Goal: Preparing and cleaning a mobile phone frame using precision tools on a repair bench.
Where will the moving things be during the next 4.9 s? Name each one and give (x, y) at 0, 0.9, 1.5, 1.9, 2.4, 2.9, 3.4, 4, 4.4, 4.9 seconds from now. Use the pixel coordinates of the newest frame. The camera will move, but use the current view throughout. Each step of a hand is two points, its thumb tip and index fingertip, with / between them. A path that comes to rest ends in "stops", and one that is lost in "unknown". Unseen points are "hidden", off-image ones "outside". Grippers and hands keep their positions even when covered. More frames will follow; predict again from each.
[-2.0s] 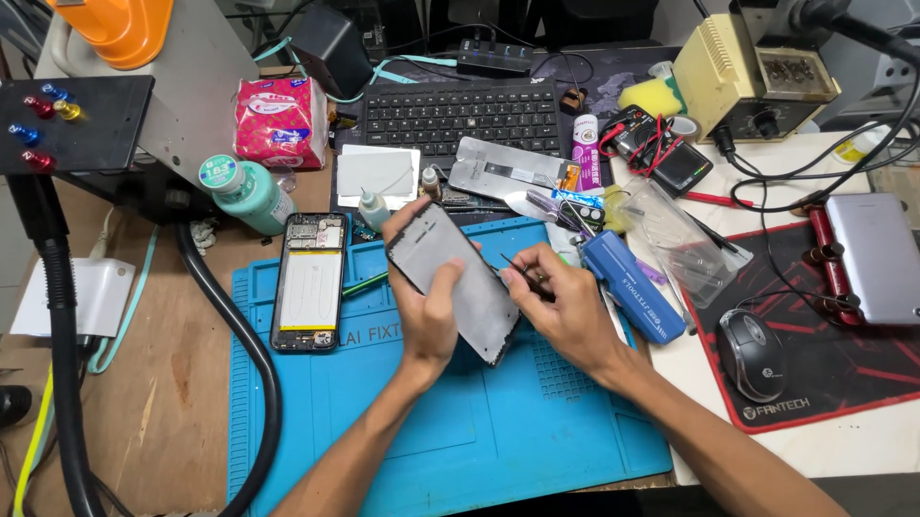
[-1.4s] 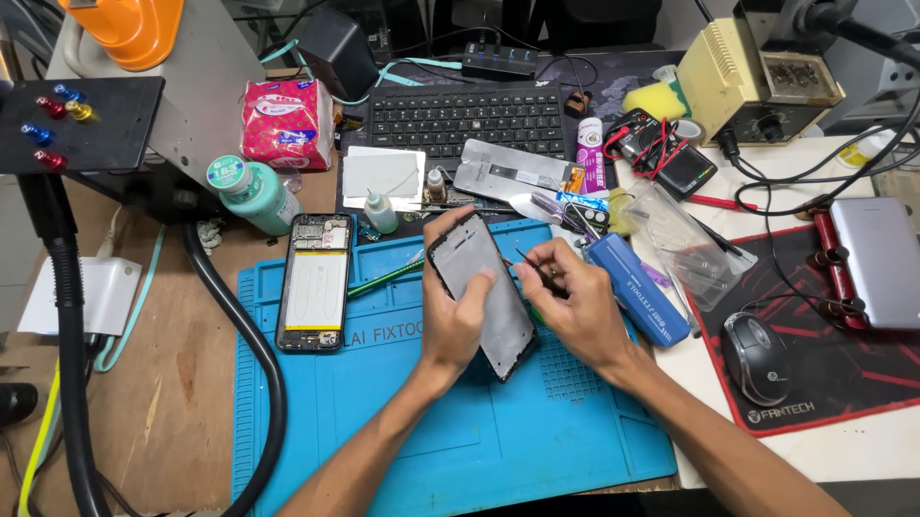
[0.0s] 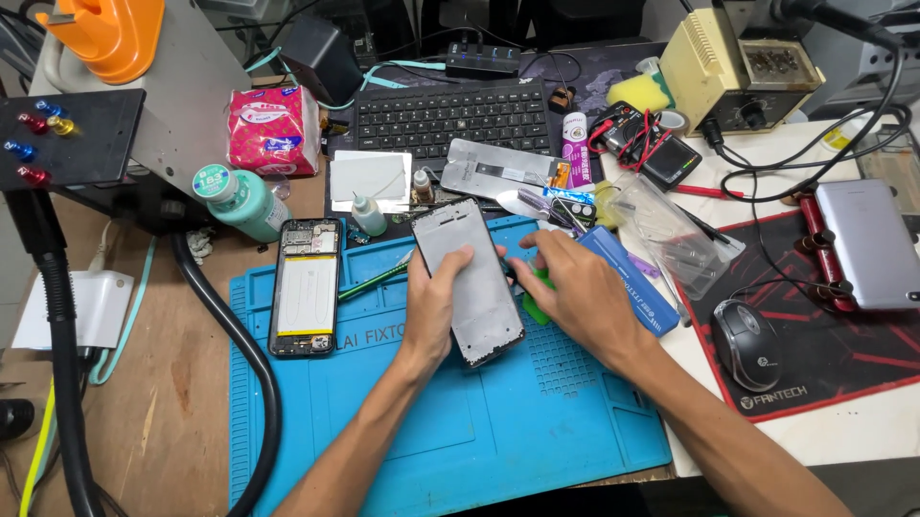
gray and black phone frame: (469, 281) (453, 266) (450, 262) (449, 265) (448, 263) (455, 269) (455, 271) (460, 280) (461, 281) (453, 268)
blue rotary tool with metal tip: (632, 283) (602, 257) (597, 273) (592, 281) (590, 285) (598, 269) (589, 282) (587, 287) (585, 288) (592, 280)
left hand: (487, 240)/(479, 241) (411, 219)/(479, 217) (422, 216)/(482, 227) (435, 214)/(486, 254) (438, 217)/(485, 255) (455, 229)/(491, 231) (460, 230)/(485, 210) (472, 242)/(473, 206) (476, 244)/(473, 204) (453, 223)/(492, 251)
right hand: (518, 267)/(522, 250) (572, 264)/(590, 214) (576, 289)/(578, 238) (575, 297)/(568, 251) (572, 303)/(564, 255) (579, 286)/(577, 238) (573, 298)/(567, 252) (570, 304)/(563, 257) (568, 307)/(560, 260) (573, 294)/(570, 247)

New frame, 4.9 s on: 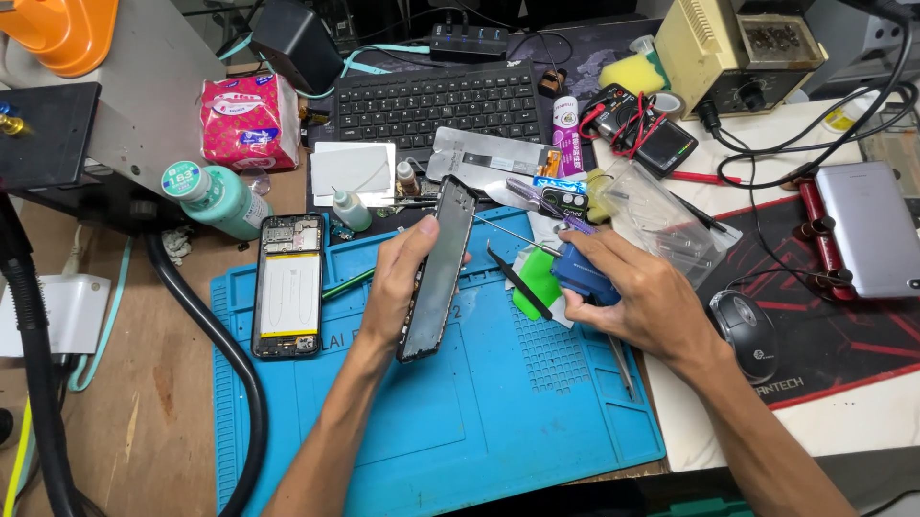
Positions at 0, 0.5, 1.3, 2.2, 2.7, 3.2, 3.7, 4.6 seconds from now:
gray and black phone frame: (437, 269) (433, 266) (430, 249) (431, 250) (420, 245) (428, 246) (437, 251) (437, 251)
blue rotary tool with metal tip: (585, 276) (581, 281) (572, 290) stops
left hand: (436, 221)/(479, 249) (431, 216)/(469, 259) (401, 206)/(447, 198) (405, 203)/(462, 214) (383, 203)/(448, 217) (394, 207)/(446, 201) (426, 220)/(450, 190) (428, 220)/(451, 190)
right hand: (566, 290)/(562, 241) (564, 298)/(559, 248) (557, 303)/(545, 255) (559, 309)/(547, 262) stops

